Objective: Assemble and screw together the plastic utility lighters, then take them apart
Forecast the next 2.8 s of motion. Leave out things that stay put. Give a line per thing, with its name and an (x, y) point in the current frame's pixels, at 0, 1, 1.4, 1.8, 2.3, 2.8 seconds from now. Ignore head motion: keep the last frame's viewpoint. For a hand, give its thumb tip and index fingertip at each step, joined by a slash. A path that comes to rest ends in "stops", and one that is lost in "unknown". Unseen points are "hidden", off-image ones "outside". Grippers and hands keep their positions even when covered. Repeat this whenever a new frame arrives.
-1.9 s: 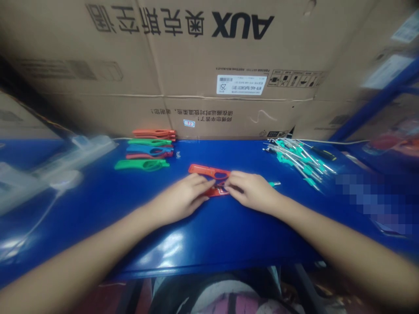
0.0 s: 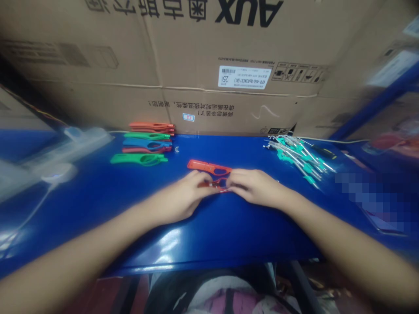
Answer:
left hand: (206, 195)/(226, 192) (206, 194)/(224, 192) (205, 194)/(223, 193) (205, 195)/(223, 192) (207, 193)/(218, 188) (204, 191)/(217, 186)
right hand: (230, 188)/(229, 191) (230, 188)/(229, 192) (231, 188)/(229, 192) (233, 189)/(231, 192) (251, 157)/(249, 159) (276, 157)/(275, 153)

